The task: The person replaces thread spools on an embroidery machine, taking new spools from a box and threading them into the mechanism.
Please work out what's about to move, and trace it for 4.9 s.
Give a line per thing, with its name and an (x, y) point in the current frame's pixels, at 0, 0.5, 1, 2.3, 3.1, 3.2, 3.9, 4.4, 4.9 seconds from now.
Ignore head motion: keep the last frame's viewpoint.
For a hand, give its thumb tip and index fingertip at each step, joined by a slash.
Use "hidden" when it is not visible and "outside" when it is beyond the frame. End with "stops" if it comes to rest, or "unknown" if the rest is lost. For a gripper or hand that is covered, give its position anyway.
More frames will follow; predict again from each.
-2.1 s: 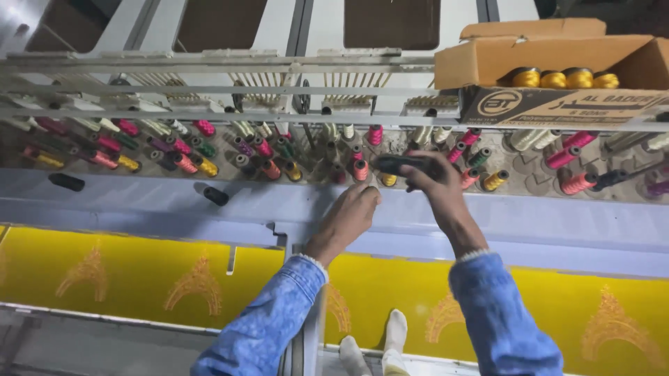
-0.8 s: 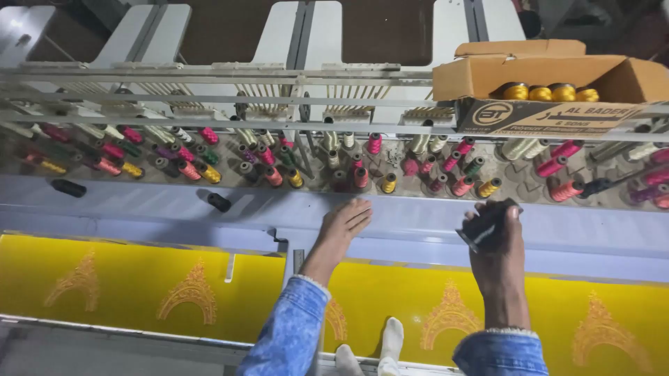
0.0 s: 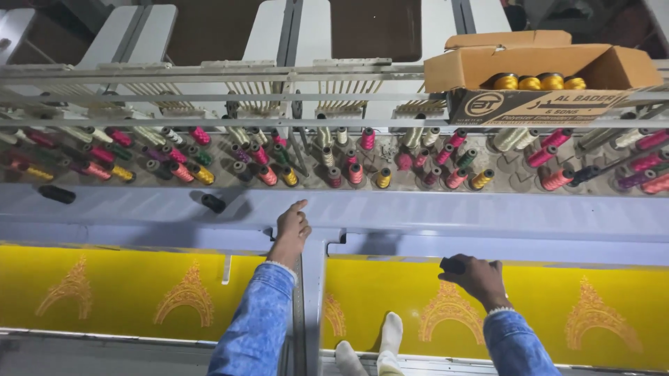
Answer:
black thread spool: (454, 265) (456, 273) (408, 271) (414, 204) stops
cardboard box of gold spools: (536, 84) (536, 84) (536, 84) (536, 84) (540, 84) (550, 83) outside outside outside
gold thread spool: (574, 84) (574, 84) (574, 84) (574, 84) (574, 84) (574, 84) (574, 84) (574, 84) outside
left hand: (304, 202)/(309, 202) (302, 205)/(304, 202) (386, 236)/(397, 246) (364, 225)/(354, 215) (488, 80)/(453, 86) (497, 83)/(465, 89) (629, 98)/(609, 87) outside outside
right hand: (443, 274)/(451, 262) (436, 281)/(445, 271) (390, 286)/(391, 274) (422, 218)/(422, 198) (599, 118)/(593, 84) (620, 113)/(608, 86) outside outside outside

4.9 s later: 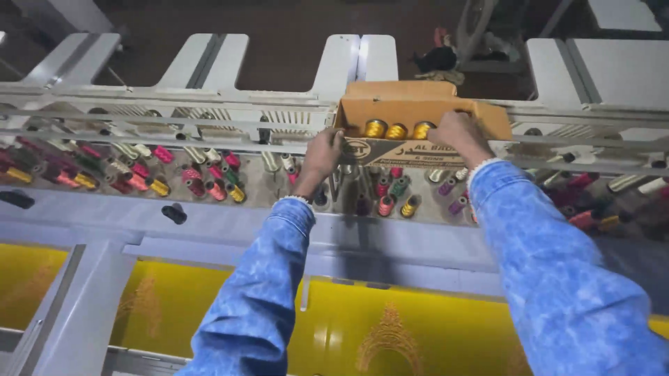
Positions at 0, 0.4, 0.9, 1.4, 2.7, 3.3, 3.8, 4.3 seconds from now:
cardboard box of gold spools: (413, 131) (415, 131) (417, 133) (419, 136) (435, 135) stops
gold thread spool: (346, 126) (430, 133) (425, 137) (435, 94) (294, 235) (319, 288) (322, 297) (310, 287)
left hand: (341, 132)/(343, 133) (340, 134)/(343, 134) (345, 133)/(347, 133) (343, 134)/(346, 134) (273, 243)/(275, 230) (297, 284)/(300, 271) (297, 290)/(301, 284) (287, 267)/(288, 269)
right hand: (432, 133)/(442, 132) (422, 137)/(455, 114) (414, 146)/(445, 129) (422, 111)/(456, 87) (295, 288)/(288, 281) (336, 267)/(326, 266) (324, 269)/(311, 264) (309, 255)/(306, 265)

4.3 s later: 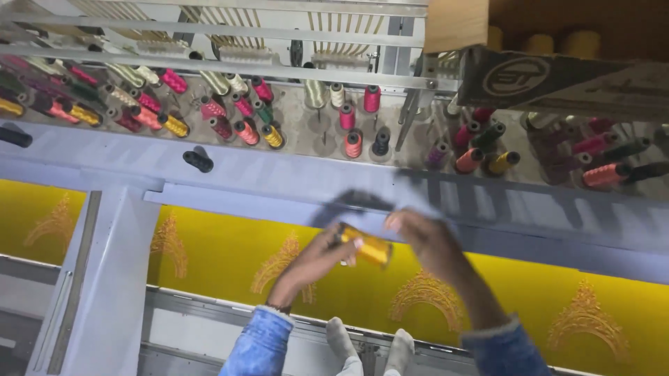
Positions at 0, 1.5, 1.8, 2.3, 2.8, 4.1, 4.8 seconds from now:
gold thread spool: (365, 245) (386, 270) (388, 284) (333, 198) (337, 168) (385, 147) (385, 147)
black thread spool: (380, 142) (380, 142) (380, 142) (380, 142) (380, 135) (423, 277) (451, 293)
left hand: (358, 237)/(356, 237) (377, 269)/(377, 270) (382, 282)/(380, 256) (322, 196)/(328, 201) (347, 170)/(329, 155) (389, 247)/(399, 246) (357, 200)/(363, 207)
right hand: (392, 227)/(383, 236) (399, 278)/(390, 275) (404, 250)/(389, 256) (381, 223)/(374, 223) (375, 139)/(386, 129) (423, 267)/(416, 248) (445, 283)/(446, 257)

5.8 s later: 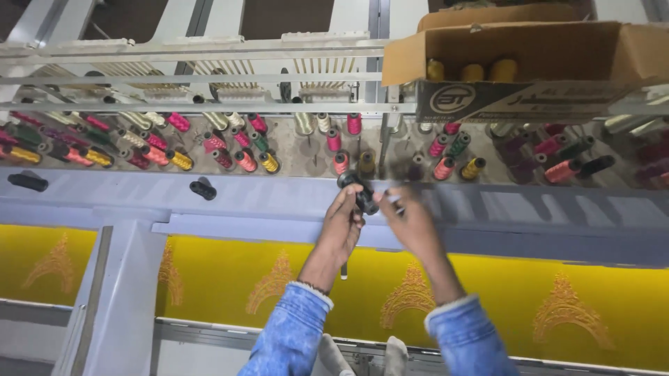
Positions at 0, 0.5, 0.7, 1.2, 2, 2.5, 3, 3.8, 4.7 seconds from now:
black thread spool: (358, 192) (375, 206) (376, 210) (378, 216) (396, 246) (435, 256) (429, 277) (464, 286) (458, 310)
left hand: (353, 191)/(363, 188) (364, 209)/(374, 207) (365, 211)/(374, 209) (367, 215)/(376, 213) (359, 215)/(368, 212) (351, 221)/(362, 222) (334, 213)/(345, 212) (302, 202)/(312, 200) (290, 213)/(300, 210)
right hand: (379, 193)/(385, 194) (378, 216)/(386, 215) (379, 221)/(388, 217) (383, 226)/(390, 218) (402, 250)/(405, 228) (421, 248)/(418, 246) (413, 281)/(424, 275) (448, 298)/(462, 285) (443, 314)/(453, 309)

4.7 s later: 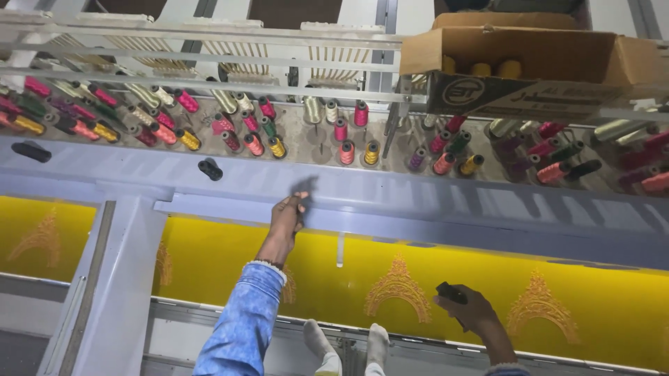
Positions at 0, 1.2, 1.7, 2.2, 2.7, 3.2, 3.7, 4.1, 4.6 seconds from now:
cardboard box of gold spools: (528, 71) (528, 71) (528, 71) (528, 71) (528, 71) (514, 73) (582, 86) outside outside
black thread spool: (452, 295) (362, 275) (370, 276) (375, 191) stops
left hand: (297, 196)/(306, 195) (356, 251)/(350, 280) (330, 234)/(323, 246) (276, 241)/(277, 236) (307, 248)/(307, 239) (423, 83)/(423, 60) (504, 84)/(496, 80) (599, 102)/(588, 92) outside
right hand: (436, 298)/(445, 296) (350, 288)/(352, 278) (350, 277)/(356, 271) (367, 193)/(375, 182) (394, 183)/(391, 172) (557, 105)/(553, 74) (642, 129)/(642, 111) outside outside

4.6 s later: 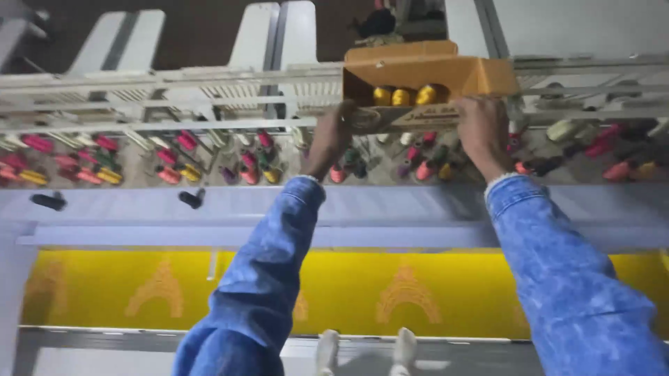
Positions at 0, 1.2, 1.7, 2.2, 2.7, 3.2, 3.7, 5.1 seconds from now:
cardboard box of gold spools: (423, 92) (468, 90) (473, 98) stops
gold thread spool: (429, 95) (481, 82) (446, 164) (360, 222) (346, 218) (351, 231) (338, 205) (360, 175)
black thread spool: (361, 173) (361, 173) (361, 173) (361, 173) (361, 173) (361, 173) (361, 173) (389, 222)
left hand: (351, 120)/(355, 105) (408, 116)/(404, 95) (451, 142)/(451, 153) (374, 209)/(366, 199) (341, 233)/(337, 219) (348, 246)/(347, 225) (326, 211)/(343, 202) (351, 208)/(355, 209)
right hand: (463, 112)/(456, 109) (483, 83)/(497, 84) (462, 191)/(468, 192) (395, 236)/(392, 217) (363, 261)/(351, 265) (370, 264)/(357, 271) (366, 250)/(360, 257) (392, 213)/(389, 210)

